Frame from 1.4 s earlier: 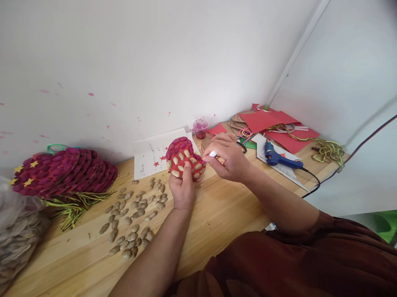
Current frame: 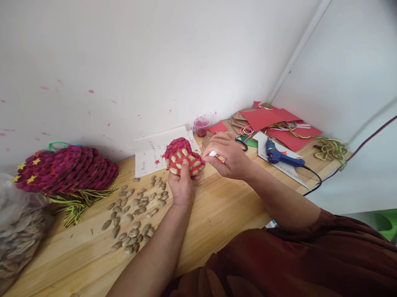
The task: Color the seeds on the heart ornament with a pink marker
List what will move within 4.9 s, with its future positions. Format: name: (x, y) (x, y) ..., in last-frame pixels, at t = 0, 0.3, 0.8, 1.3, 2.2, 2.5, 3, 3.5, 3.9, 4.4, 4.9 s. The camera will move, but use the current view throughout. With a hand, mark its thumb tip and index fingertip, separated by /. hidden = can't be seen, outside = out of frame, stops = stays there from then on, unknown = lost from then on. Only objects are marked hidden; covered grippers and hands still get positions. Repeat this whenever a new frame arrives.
pink and white marker: (209, 157) (209, 157) (209, 155) (210, 153) (215, 146) stops
right hand: (202, 157)/(206, 160) (202, 158)/(205, 161) (203, 156)/(206, 158) (205, 152)/(207, 156) (214, 139)/(214, 147) (214, 138)/(214, 146) (213, 138)/(214, 146) (214, 138)/(214, 147) (213, 137)/(214, 146) (213, 139)/(215, 148) (213, 140)/(214, 149)

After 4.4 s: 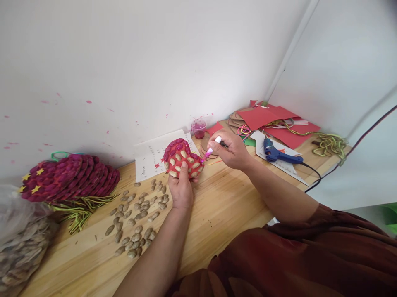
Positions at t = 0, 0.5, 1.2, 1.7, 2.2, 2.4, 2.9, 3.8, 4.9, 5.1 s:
right hand: (208, 142)/(211, 150) (208, 143)/(210, 151) (208, 146)/(209, 151) (205, 151)/(208, 155) (205, 151)/(207, 155) (207, 147)/(209, 152) (208, 144)/(210, 151) (211, 140)/(211, 148) stops

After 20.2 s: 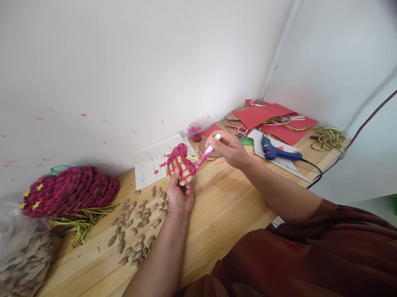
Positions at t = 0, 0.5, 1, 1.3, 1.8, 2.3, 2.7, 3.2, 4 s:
pink and white marker: (209, 149) (208, 152) (208, 151) (207, 152) (207, 149) (208, 146) (212, 125) (196, 127) (207, 120)
right hand: (208, 139)/(208, 149) (208, 140)/(207, 149) (208, 140)/(207, 150) (206, 140)/(205, 150) (206, 135)/(206, 146) (209, 132)/(207, 142) (212, 115)/(211, 122) (192, 125)/(196, 128) (205, 109)/(207, 118)

